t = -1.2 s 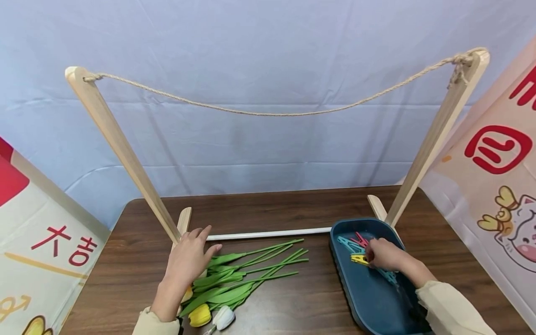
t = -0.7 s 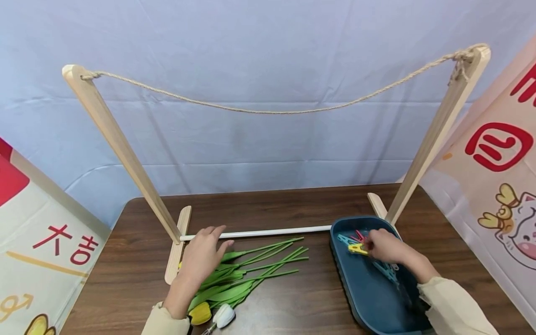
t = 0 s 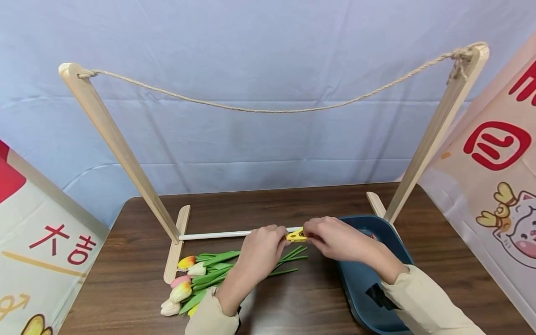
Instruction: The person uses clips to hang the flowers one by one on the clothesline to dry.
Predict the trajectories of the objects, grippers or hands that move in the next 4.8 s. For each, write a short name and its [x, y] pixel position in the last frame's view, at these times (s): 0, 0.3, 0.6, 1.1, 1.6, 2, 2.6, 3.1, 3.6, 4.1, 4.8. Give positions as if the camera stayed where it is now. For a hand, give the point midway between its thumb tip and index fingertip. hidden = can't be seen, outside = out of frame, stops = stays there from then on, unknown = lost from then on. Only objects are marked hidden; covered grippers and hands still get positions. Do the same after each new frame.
yellow clothespin: [296, 236] [292, 229] [291, 226] [292, 226] [309, 228] [312, 233] [317, 234] [321, 229] [317, 219] [290, 193] [235, 142]
yellow and white tulip: [214, 278] [214, 278] [214, 278] [214, 278] [214, 278] [234, 269] [236, 263] [233, 236] [220, 203] [209, 182] [206, 172]
left hand: [295, 241] [289, 234] [286, 230] [285, 232] [254, 249] [249, 252] [249, 255] [236, 235] [225, 207] [216, 191] [216, 181]
right hand: [313, 241] [309, 230] [308, 226] [311, 225] [324, 227] [327, 231] [332, 232] [337, 227] [332, 218] [306, 193] [250, 138]

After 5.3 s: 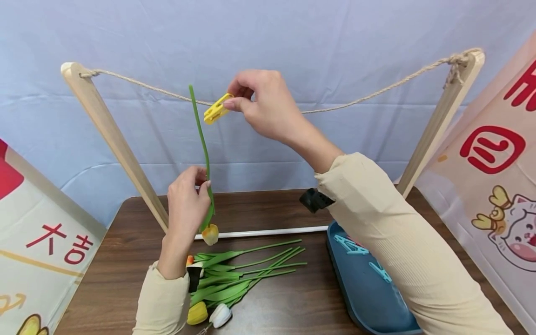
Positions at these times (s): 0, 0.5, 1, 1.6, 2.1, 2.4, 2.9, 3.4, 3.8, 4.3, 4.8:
yellow clothespin: [217, 109] [219, 98] [216, 101] [205, 118] [215, 125] [221, 127] stops
yellow and white tulip: [207, 167] [208, 167] [206, 166] [209, 166] [209, 167] [211, 171] [222, 162] stops
left hand: [215, 177] [216, 178] [214, 177] [216, 174] [216, 179] [218, 181] [215, 182] [214, 186] [214, 189] [215, 194] [215, 198]
right hand: [233, 104] [235, 94] [234, 97] [223, 109] [242, 118] [267, 154] [311, 182] [347, 209] [360, 239] [361, 252] [368, 249]

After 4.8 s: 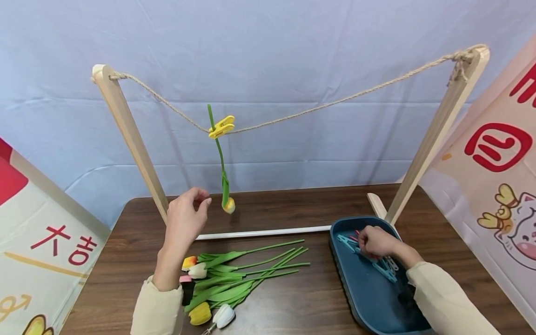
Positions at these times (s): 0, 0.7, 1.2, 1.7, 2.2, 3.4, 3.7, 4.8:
light blue clothespin: [356, 245] [343, 225] [313, 225] [293, 228] [289, 227] [314, 234] [317, 234] [321, 234]
orange tulip: [243, 252] [243, 252] [243, 252] [243, 252] [243, 252] [245, 251] [247, 254] [250, 230]
left hand: [216, 199] [242, 215] [273, 233] [291, 236] [289, 233] [259, 246] [259, 246] [251, 228]
right hand: [371, 249] [360, 225] [330, 227] [310, 230] [305, 222] [328, 232] [332, 231] [335, 232]

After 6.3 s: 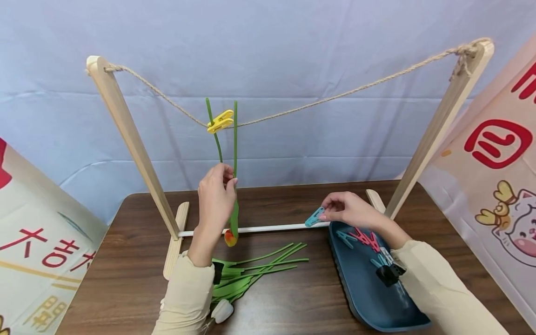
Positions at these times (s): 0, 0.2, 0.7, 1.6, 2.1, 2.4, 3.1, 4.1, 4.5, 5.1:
light blue clothespin: [315, 217] [308, 209] [281, 179] [244, 112] [242, 123] [236, 128] [241, 125] stops
orange tulip: [235, 175] [234, 174] [233, 174] [235, 171] [234, 172] [235, 173] [233, 171] [234, 164] stops
left hand: [241, 176] [240, 174] [240, 173] [241, 171] [241, 173] [241, 173] [241, 173] [240, 175] [242, 180] [245, 187]
right hand: [326, 214] [321, 207] [295, 176] [260, 108] [256, 116] [252, 119] [257, 116] [297, 163] [328, 183] [357, 233]

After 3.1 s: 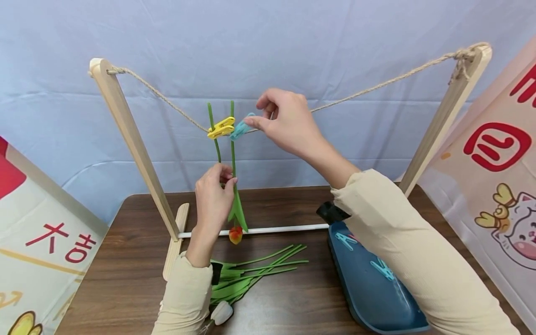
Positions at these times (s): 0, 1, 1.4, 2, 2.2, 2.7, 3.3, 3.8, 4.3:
light blue clothespin: [345, 240] [345, 240] [345, 240] [345, 240] [347, 240] [345, 242] [333, 209] [303, 219] [292, 218]
left hand: [241, 175] [240, 177] [242, 182] [245, 189] [245, 189] [247, 190] [266, 203] [288, 221] [287, 221]
right hand: [258, 118] [298, 164] [328, 185] [357, 235] [360, 243] [363, 245] [348, 215] [320, 224] [310, 216]

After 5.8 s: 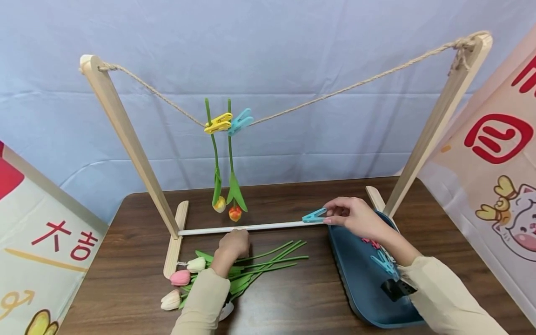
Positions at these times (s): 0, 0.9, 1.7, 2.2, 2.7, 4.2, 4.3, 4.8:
light blue clothespin: [314, 217] [326, 217] [332, 219] [332, 217] [319, 199] [270, 113] [270, 107] [267, 117]
white tulip: [240, 259] [242, 258] [248, 236] [254, 210] [254, 181] [255, 168] stops
left hand: [252, 251] [246, 255] [246, 232] [260, 209] [259, 184] [260, 176] stops
right hand: [330, 215] [342, 215] [347, 216] [346, 214] [333, 197] [287, 108] [286, 102] [282, 109]

